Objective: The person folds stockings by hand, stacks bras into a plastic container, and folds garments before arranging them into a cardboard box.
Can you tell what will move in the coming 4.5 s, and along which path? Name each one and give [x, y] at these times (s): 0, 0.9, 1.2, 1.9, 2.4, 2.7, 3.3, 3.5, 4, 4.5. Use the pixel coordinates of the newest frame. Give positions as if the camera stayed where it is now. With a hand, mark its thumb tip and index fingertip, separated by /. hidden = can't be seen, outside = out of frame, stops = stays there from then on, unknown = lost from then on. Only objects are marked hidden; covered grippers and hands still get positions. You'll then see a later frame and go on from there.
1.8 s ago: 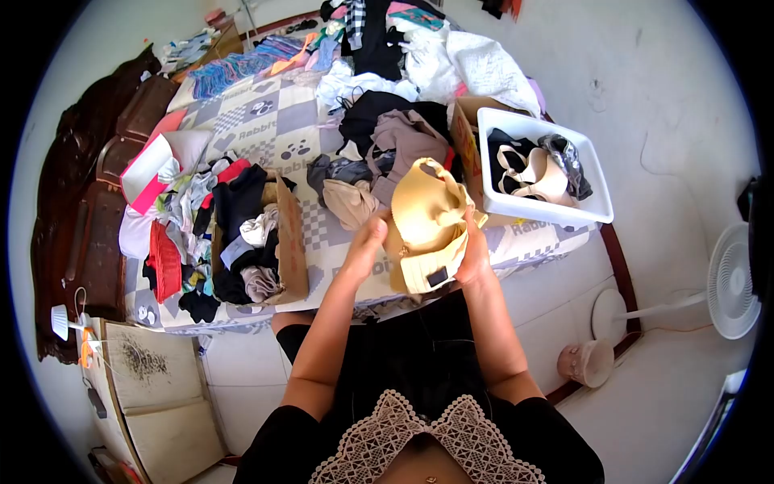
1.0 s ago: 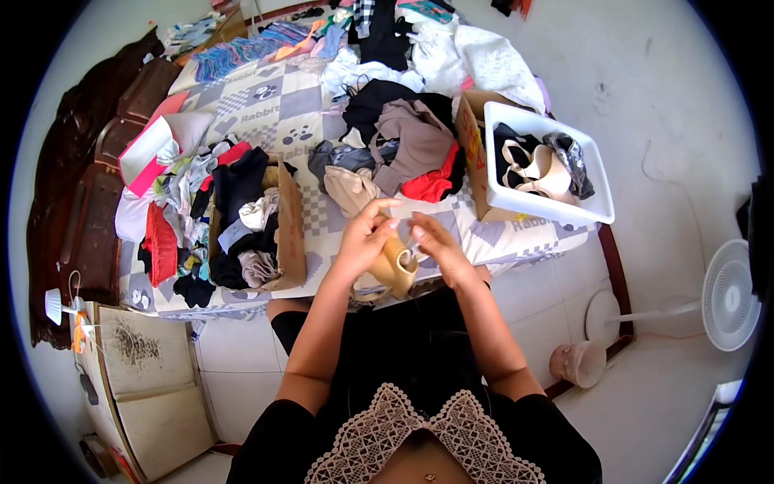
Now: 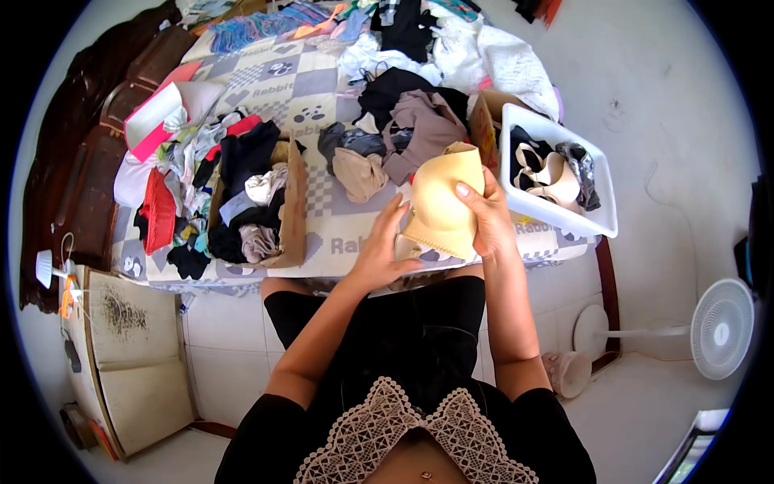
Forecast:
yellow bra: [445, 203] [409, 178] [408, 210] [447, 214] [573, 177] [553, 161] [531, 169] [527, 172] [535, 167] [535, 167]
taupe bra: [423, 127] [423, 127] [423, 127] [423, 127] [423, 127] [423, 127] [423, 127] [423, 127] [428, 132] [429, 178]
left hand: [426, 263]/[407, 203] [389, 224]/[389, 220] [361, 217]/[385, 203] [397, 204]/[422, 188] [540, 179]/[521, 136] [538, 171]/[527, 161] [537, 194]/[515, 152] [528, 182]/[507, 146] [417, 172]/[403, 163] [421, 214]/[422, 216]
right hand: [456, 183]/[462, 164] [414, 159]/[422, 132] [444, 189]/[453, 169] [484, 221]/[477, 209] [584, 152]/[586, 133] [547, 124]/[544, 109] [510, 161]/[519, 142] [511, 158]/[515, 140] [535, 166]/[538, 157] [437, 221]/[456, 193]

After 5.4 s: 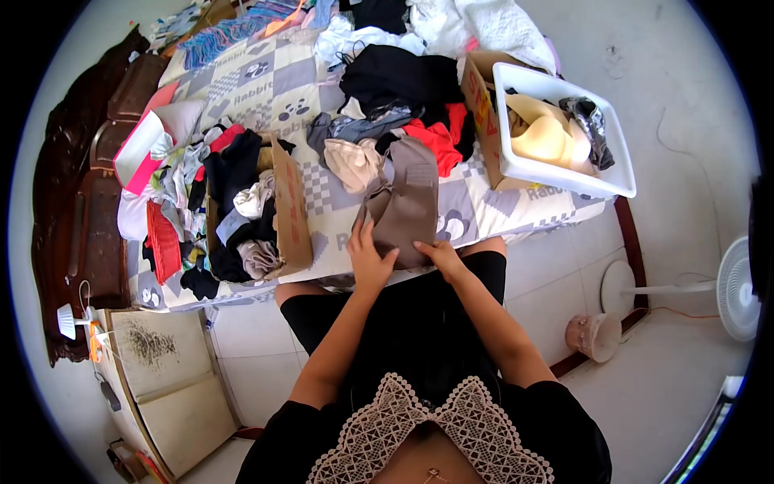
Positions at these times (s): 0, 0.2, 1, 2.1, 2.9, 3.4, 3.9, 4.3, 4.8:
taupe bra: [404, 203] [405, 205] [413, 232] [419, 198] [615, 121] [601, 118] [584, 140] stops
left hand: [396, 251]/[373, 222] [401, 269]/[401, 236] [388, 288]/[382, 269] [402, 210]/[406, 209] [593, 144]/[592, 145] [606, 174]/[612, 156] [561, 182]/[567, 151] [452, 163]/[452, 156] [424, 170]/[433, 172]
right hand: [418, 242]/[416, 246] [413, 262]/[414, 256] [425, 278]/[426, 269] [430, 185]/[425, 185] [635, 99]/[623, 96] [574, 117]/[574, 108] [565, 114]/[570, 114] [575, 119]/[574, 107] [469, 214]/[463, 213]

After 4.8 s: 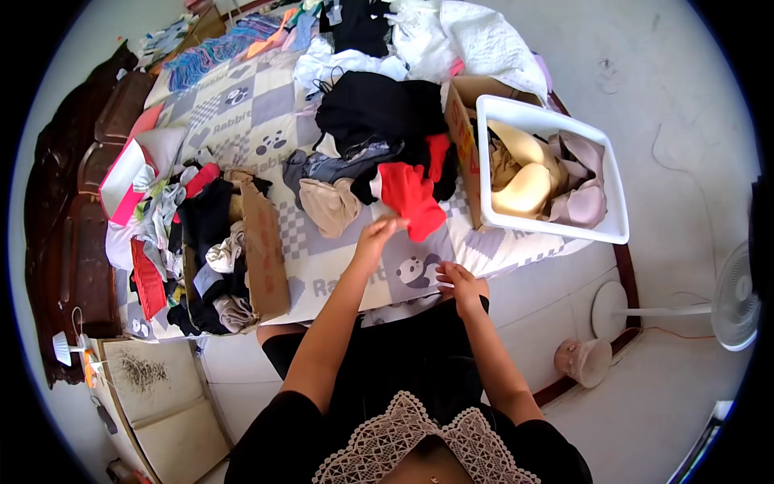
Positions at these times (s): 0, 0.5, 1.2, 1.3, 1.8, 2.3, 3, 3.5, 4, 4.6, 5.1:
red underwear: [410, 200] [392, 267] [369, 309] [382, 301] [386, 243] [366, 260] [378, 251] stops
bunch of folded stockings: [224, 281] [224, 281] [224, 281] [224, 281] [224, 281] [224, 281] [211, 280] [256, 236] [324, 253] [322, 260] [322, 260]
dark navy garment: [206, 215] [206, 215] [206, 215] [206, 215] [206, 215] [206, 215] [206, 215] [206, 215] [206, 215] [214, 234] [213, 262]
left hand: [396, 224]/[406, 223] [361, 273]/[352, 267] [359, 299]/[359, 277] [371, 316]/[374, 295] [315, 292]/[311, 274] [240, 321]/[202, 285] [201, 300]/[184, 278] [241, 283]/[204, 260] [311, 284]/[300, 256] [244, 286]/[233, 238] [231, 321]/[238, 286]
right hand: [446, 265]/[441, 262] [391, 287]/[389, 279] [380, 305]/[369, 300] [387, 305]/[376, 302] [426, 243]/[424, 244] [307, 291]/[294, 273] [224, 275]/[210, 263] [275, 256]/[273, 227] [341, 271]/[324, 241] [315, 279]/[310, 271] [329, 258]/[325, 253]

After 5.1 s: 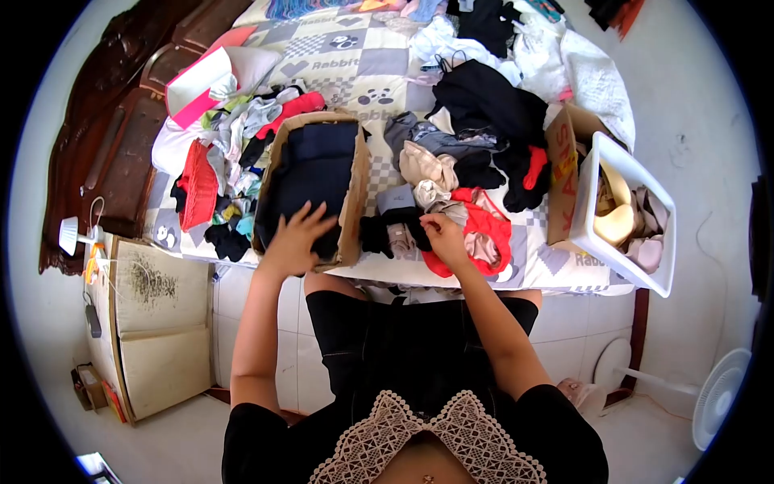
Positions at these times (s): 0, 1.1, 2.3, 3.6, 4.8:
plain black garment: [490, 103] [490, 101] [262, 118] [303, 207] [312, 194]
left hand: [309, 256]/[332, 221] [356, 228]/[338, 189] [192, 164]/[171, 143] [273, 257]/[282, 276] [299, 200]/[284, 186]
right hand: [428, 224]/[424, 218] [535, 103]/[528, 91] [308, 165]/[319, 126] [328, 140]/[332, 129] [333, 183]/[332, 161]

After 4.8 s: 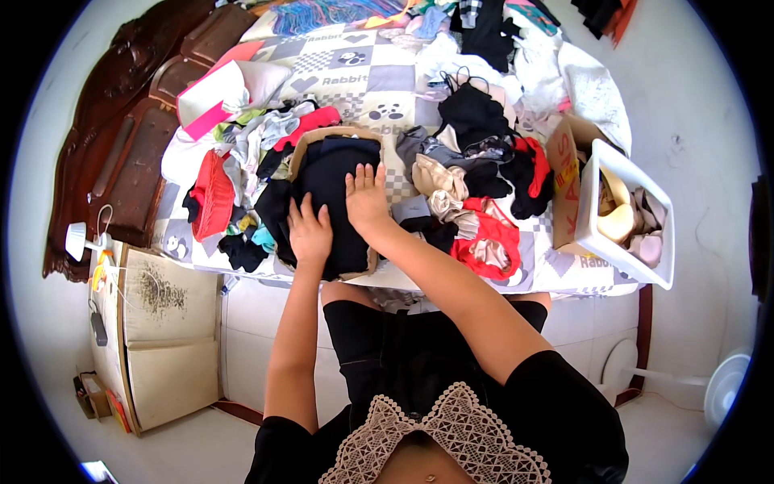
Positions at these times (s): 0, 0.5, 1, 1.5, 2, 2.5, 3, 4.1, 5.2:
black lace bra top: [474, 119] [474, 119] [474, 119] [479, 151] [496, 162] [465, 230] [506, 212] [473, 263] [485, 278]
left hand: [322, 208]/[307, 195] [352, 190]/[331, 173] [350, 188]/[331, 168] [349, 189]/[329, 169] [452, 183]/[414, 143] [476, 170]/[481, 159] [516, 211]/[512, 219] [476, 233]/[471, 222] [456, 256]/[457, 242]
right hand: [353, 193]/[352, 172] [353, 191]/[353, 171] [481, 156]/[479, 154] [520, 127]/[520, 122] [549, 122]/[546, 115] [553, 171]/[550, 156] [525, 252]/[544, 203] [526, 216]/[500, 224] [532, 278]/[527, 268]

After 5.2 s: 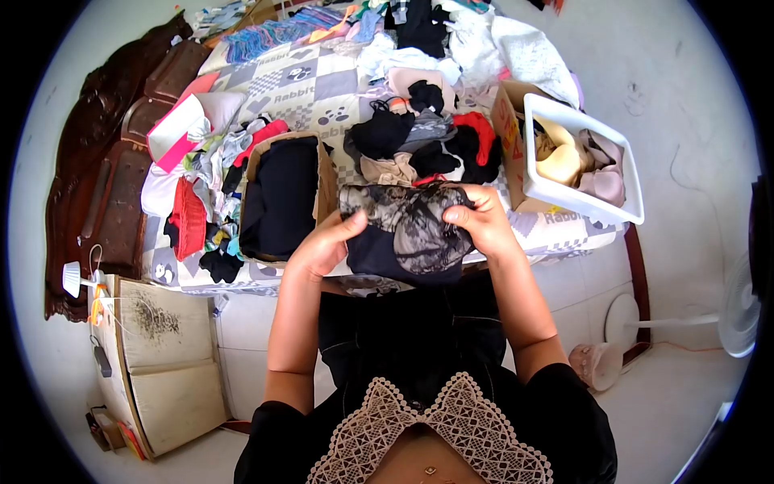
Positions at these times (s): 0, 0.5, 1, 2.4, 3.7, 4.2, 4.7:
black lace bra top: [408, 230] [425, 224] [425, 229] [443, 202] [594, 172] [586, 137] [585, 135]
left hand: [364, 209]/[376, 202] [415, 206]/[416, 204] [388, 215]/[389, 211] [370, 204]/[395, 191] [565, 232]/[551, 196] [553, 131]/[541, 99] [554, 141]/[571, 140]
right hand: [439, 213]/[435, 207] [446, 209]/[440, 157] [467, 169]/[409, 189] [508, 191]/[493, 173] [611, 177]/[620, 175] [593, 147]/[603, 163] [598, 143]/[602, 127]

